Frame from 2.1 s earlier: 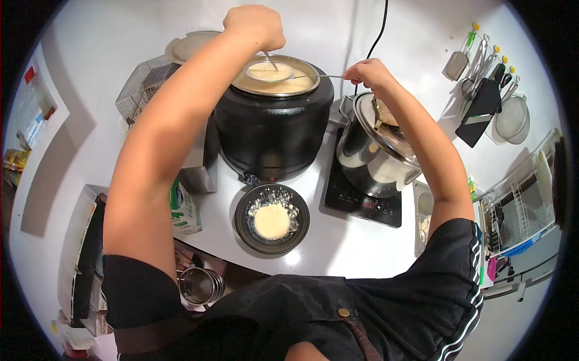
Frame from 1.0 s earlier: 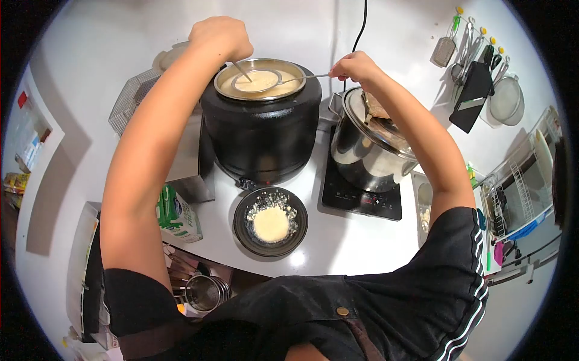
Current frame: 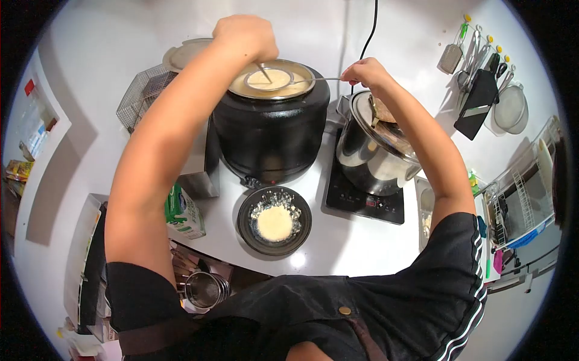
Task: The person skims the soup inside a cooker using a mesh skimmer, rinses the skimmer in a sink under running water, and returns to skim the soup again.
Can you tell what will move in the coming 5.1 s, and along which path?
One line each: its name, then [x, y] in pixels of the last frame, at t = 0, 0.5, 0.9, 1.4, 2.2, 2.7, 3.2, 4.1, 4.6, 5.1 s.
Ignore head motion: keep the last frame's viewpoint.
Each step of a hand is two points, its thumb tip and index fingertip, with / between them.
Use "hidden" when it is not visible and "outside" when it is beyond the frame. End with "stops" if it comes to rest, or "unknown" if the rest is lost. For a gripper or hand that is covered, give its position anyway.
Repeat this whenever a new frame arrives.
left hand: [254, 48]/[253, 45] [263, 46]/[260, 43] [269, 44]/[263, 41] [265, 44]/[263, 41] [257, 52]/[255, 47] [250, 54]/[247, 49] [255, 53]/[252, 47] [251, 50]/[248, 45] [256, 53]/[252, 47] [254, 54]/[251, 48]

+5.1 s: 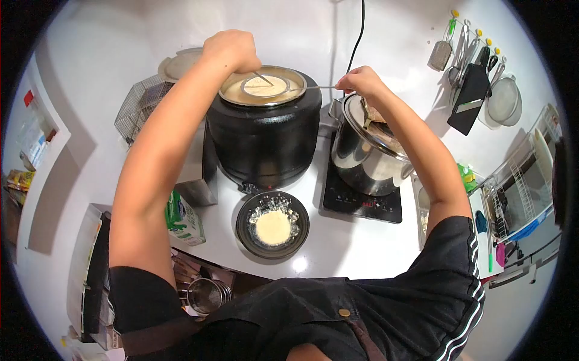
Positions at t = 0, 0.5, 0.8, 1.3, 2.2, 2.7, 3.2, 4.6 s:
long-handled mesh skimmer: [287, 88] [287, 87] [287, 89] [300, 82] [300, 87] [295, 97] [430, 174] [432, 231]
long thin metal spoon: [261, 77] [258, 74] [259, 79] [241, 69] [219, 84] [222, 91] [213, 99] [230, 238]
left hand: [245, 63]/[241, 57] [244, 62]/[239, 57] [237, 62]/[234, 59] [212, 75]/[214, 71] [198, 92]/[197, 89] [200, 102]/[204, 99] [204, 105]/[199, 98] [229, 275]/[223, 267]
right hand: [338, 84]/[341, 87] [337, 83]/[341, 85] [338, 84]/[342, 86] [351, 84]/[355, 87] [350, 87]/[355, 90] [351, 102]/[357, 106] [473, 202]/[470, 200] [444, 237]/[444, 238]

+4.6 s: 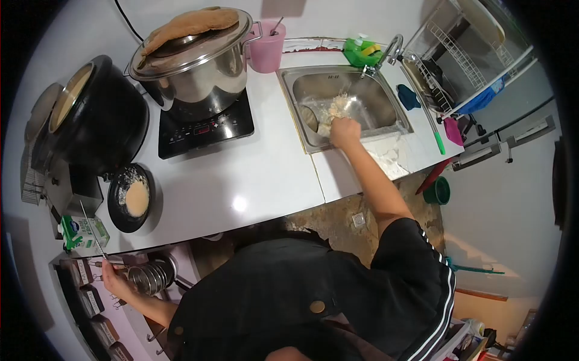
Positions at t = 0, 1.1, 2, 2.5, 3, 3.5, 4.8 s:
long-handled mesh skimmer: [318, 125] [332, 106] [369, 90] [34, 99] [56, 101] [60, 94] [73, 99]
long thin metal spoon: [93, 232] [100, 226] [86, 231] [92, 246] [95, 242] [91, 241] [91, 239]
left hand: [105, 262]/[103, 257] [113, 255]/[111, 247] [91, 254]/[91, 249] [92, 269]/[91, 265] [101, 273]/[100, 269] [97, 272]/[96, 268] [97, 270]/[96, 265]
right hand: [340, 126]/[342, 128] [345, 119]/[346, 120] [374, 151]/[378, 143] [49, 70]/[42, 75] [58, 88]/[62, 86] [67, 89]/[68, 85] [87, 65]/[90, 63]

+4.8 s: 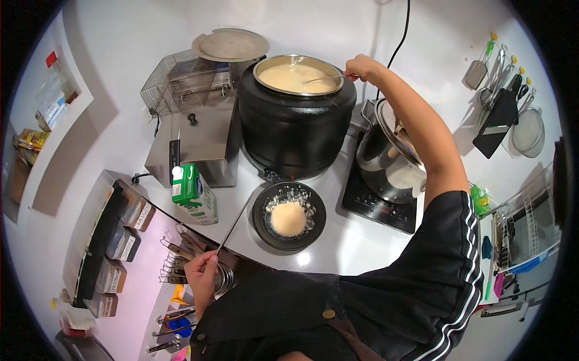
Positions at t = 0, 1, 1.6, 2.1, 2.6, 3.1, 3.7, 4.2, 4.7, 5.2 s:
long-handled mesh skimmer: [306, 82] [306, 80] [310, 77] [313, 79] [314, 80] [312, 77] [319, 77] stops
long thin metal spoon: [233, 226] [236, 225] [240, 223] [201, 140] [265, 73] [277, 64] [274, 60] [272, 67] [282, 71] [293, 67]
left hand: [216, 258]/[216, 253] [219, 256]/[219, 251] [220, 255]/[221, 250] [175, 174]/[174, 165] [241, 66]/[244, 62] [253, 53]/[253, 52] [249, 54]/[248, 52] [249, 56]/[247, 55] [261, 55]/[256, 50] [276, 51]/[271, 48]
right hand: [345, 74]/[352, 77] [350, 75]/[358, 80] [358, 72]/[367, 80] [365, 75]/[371, 81] stops

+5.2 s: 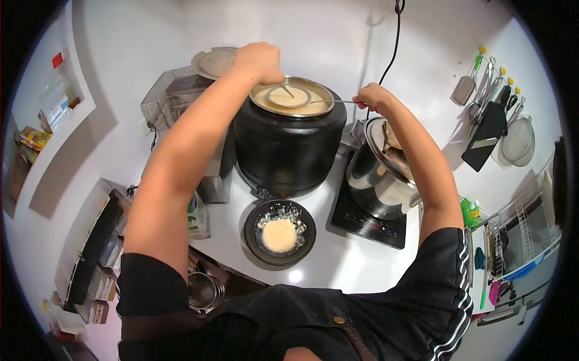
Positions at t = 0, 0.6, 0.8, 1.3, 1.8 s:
long thin metal spoon: [286, 89] [273, 82] [293, 86] [279, 83] [292, 88]
left hand: [271, 74]/[266, 70] [263, 66]/[258, 60] [279, 69]/[272, 64] [269, 68]/[263, 61] [276, 73]/[272, 67]

